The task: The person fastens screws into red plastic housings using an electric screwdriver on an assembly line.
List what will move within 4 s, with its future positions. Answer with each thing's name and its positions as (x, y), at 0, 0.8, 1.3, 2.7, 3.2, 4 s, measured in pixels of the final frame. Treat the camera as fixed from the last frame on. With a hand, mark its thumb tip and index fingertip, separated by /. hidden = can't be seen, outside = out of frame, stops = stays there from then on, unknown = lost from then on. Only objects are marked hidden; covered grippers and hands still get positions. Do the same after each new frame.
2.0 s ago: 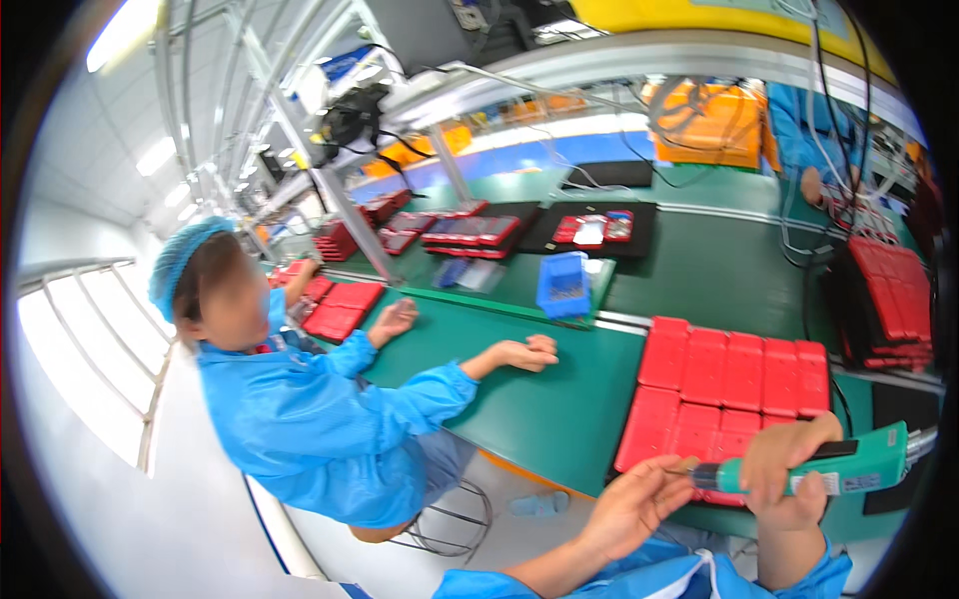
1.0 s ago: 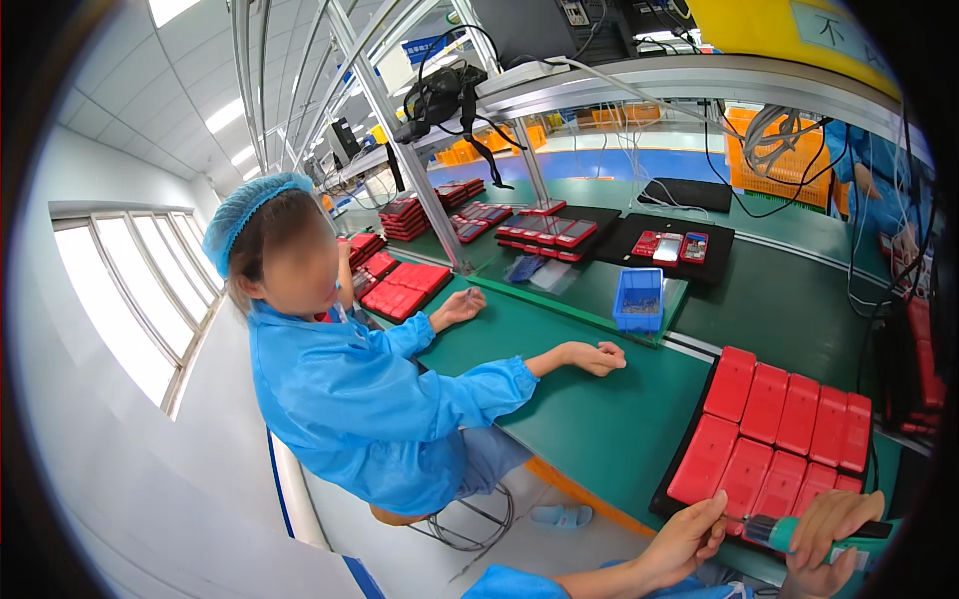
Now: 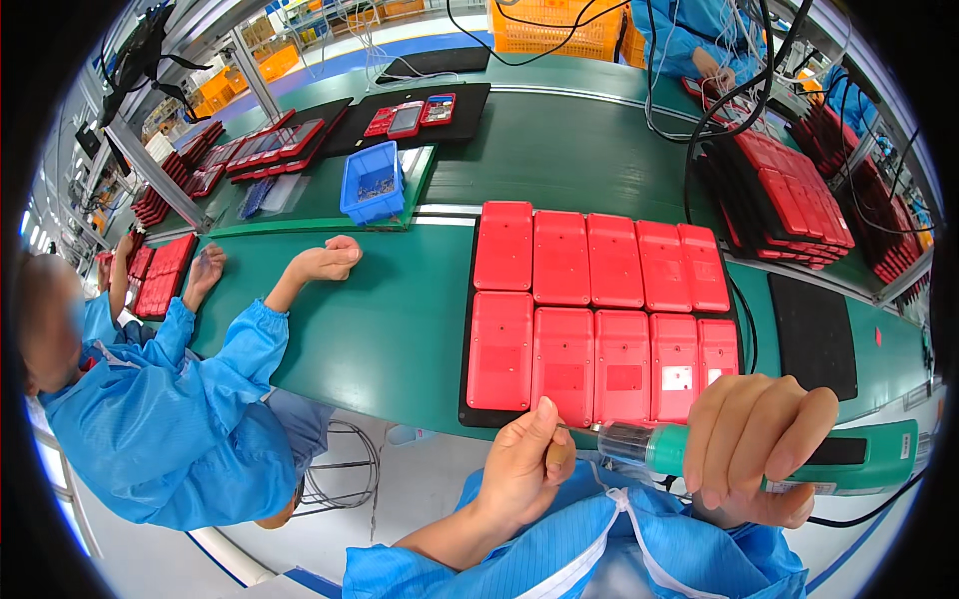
green electric screwdriver: (787, 455) (785, 448) (772, 365) (702, 381) (700, 378) (769, 501)
left hand: (534, 400)/(560, 439) (540, 396)/(553, 443) (529, 428)/(550, 432) (507, 431)/(533, 426) (492, 423)/(517, 418) (564, 409)/(591, 420)
right hand: (805, 507)/(789, 460) (807, 506)/(782, 453) (783, 412)/(749, 364) (605, 443)/(619, 399) (588, 406)/(600, 384) (804, 504)/(797, 468)

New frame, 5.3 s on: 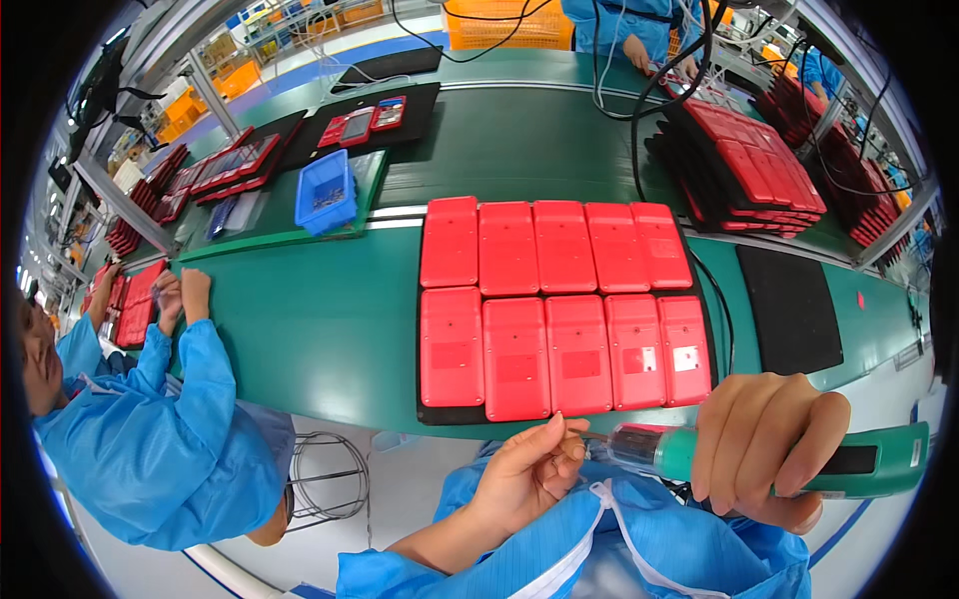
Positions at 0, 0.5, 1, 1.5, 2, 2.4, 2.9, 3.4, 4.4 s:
green electric screwdriver: (791, 461) (778, 468) (769, 482) (770, 368) (753, 367) (742, 364) (746, 365) (807, 437) (839, 430)
left hand: (550, 416)/(581, 426) (552, 409)/(590, 412) (555, 414)/(589, 409) (574, 443)/(593, 431) (559, 449)/(567, 435) (558, 445)/(572, 434) (565, 444)/(584, 446) (568, 425)/(593, 441) (597, 435)/(624, 433)
right hand: (796, 525)/(793, 472) (796, 522)/(764, 490) (766, 542)/(761, 499) (758, 405)/(740, 358) (729, 413)/(719, 355) (709, 403)/(697, 373) (657, 404)/(669, 363) (808, 481)/(795, 435) (841, 474)/(821, 428)

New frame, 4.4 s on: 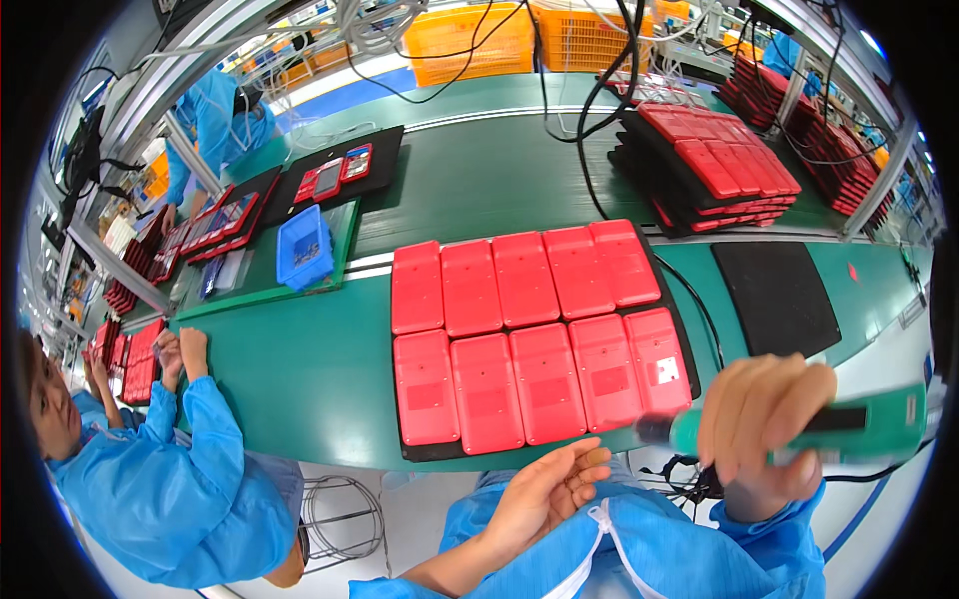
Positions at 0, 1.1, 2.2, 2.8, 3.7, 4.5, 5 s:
green electric screwdriver: (799, 428) (760, 368) (749, 330) (734, 459) (711, 474) (739, 458) (850, 380)
left hand: (566, 454)/(595, 448) (530, 463)/(550, 462) (546, 448)/(564, 459) (596, 475)/(590, 476) (595, 482)/(577, 477) (604, 516)/(586, 505) (539, 479)/(556, 484)
right hand: (806, 478)/(777, 428) (729, 395)/(725, 350) (726, 351)/(714, 328) (779, 442)/(761, 412) (742, 475)/(713, 444) (718, 510)/(696, 487) (845, 397)/(823, 362)

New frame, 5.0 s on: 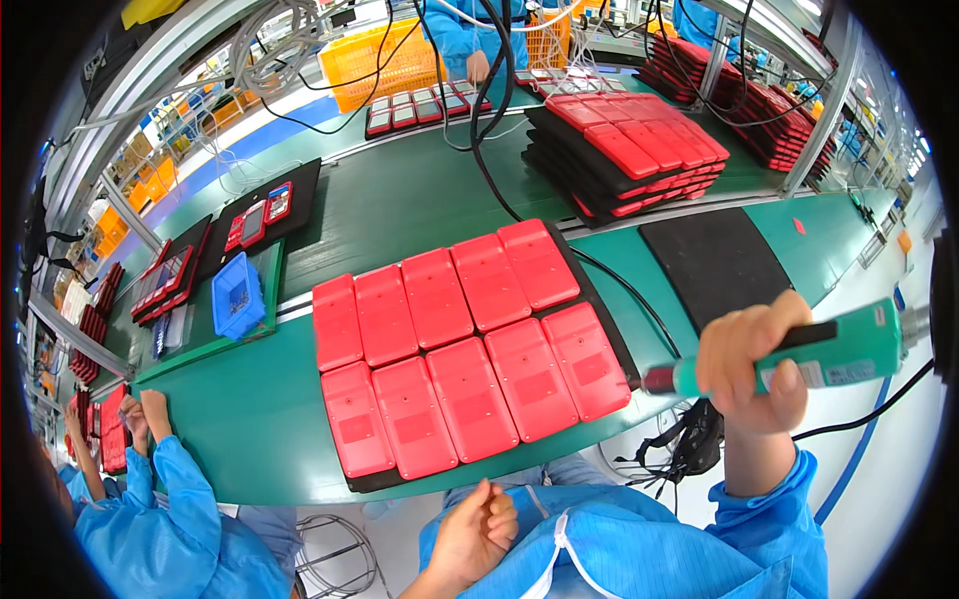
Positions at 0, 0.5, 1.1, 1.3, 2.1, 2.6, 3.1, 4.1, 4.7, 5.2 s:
green electric screwdriver: (794, 356) (765, 321) (756, 411) (757, 422) (754, 439) (756, 335) (738, 338) (728, 338) (727, 337) (716, 318)
left hand: (487, 495)/(505, 498) (501, 494)/(521, 489) (542, 457)/(563, 468) (539, 457)/(561, 471) (557, 465)/(564, 496) (523, 495)/(528, 484) (512, 493)/(519, 479) (511, 486)/(528, 478) (508, 482)/(524, 482) (508, 477)/(525, 485)
right hand: (789, 379)/(759, 340) (745, 337)/(715, 315) (795, 444)/(747, 407) (795, 470)/(750, 421) (779, 494)/(742, 462) (760, 352)/(733, 317) (731, 358)/(711, 322) (726, 367)/(705, 322) (723, 373)/(702, 323) (703, 337)/(686, 313)

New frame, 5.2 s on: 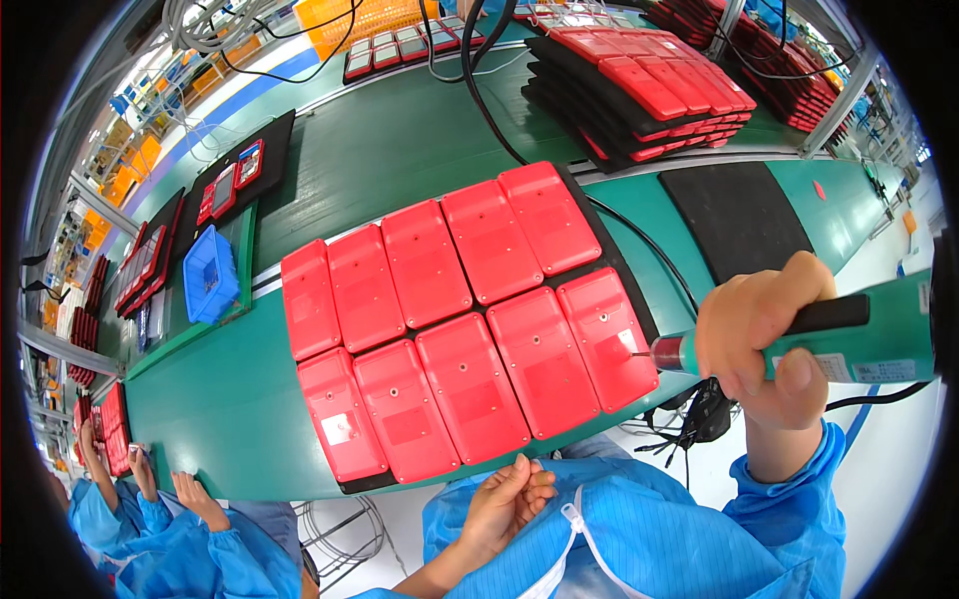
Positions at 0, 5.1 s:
left hand: (518, 462)/(537, 469) (488, 459)/(498, 457)

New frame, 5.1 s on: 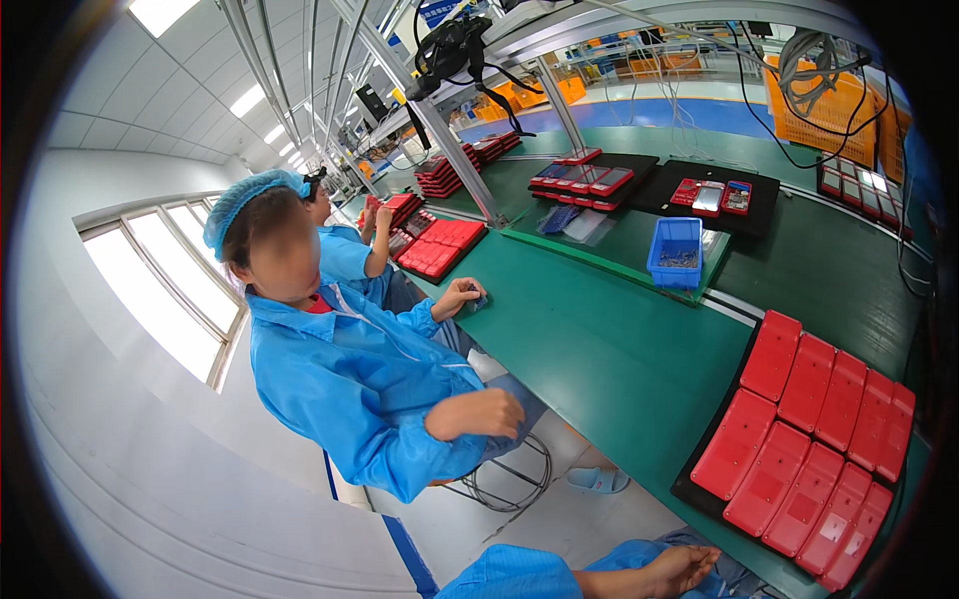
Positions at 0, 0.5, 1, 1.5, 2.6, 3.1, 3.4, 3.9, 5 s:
black tray of red plastic housings: (806, 436) (806, 436) (806, 436) (806, 436) (820, 448) (781, 440) (653, 398) (591, 365) (584, 343)
left hand: (707, 551)/(715, 556) (713, 551)/(725, 551) (697, 545)/(709, 549) (653, 470)/(669, 489) (705, 478)/(715, 473) (649, 451)/(668, 429) (517, 413)/(527, 396) (497, 365)/(500, 355) (668, 378)/(671, 358)

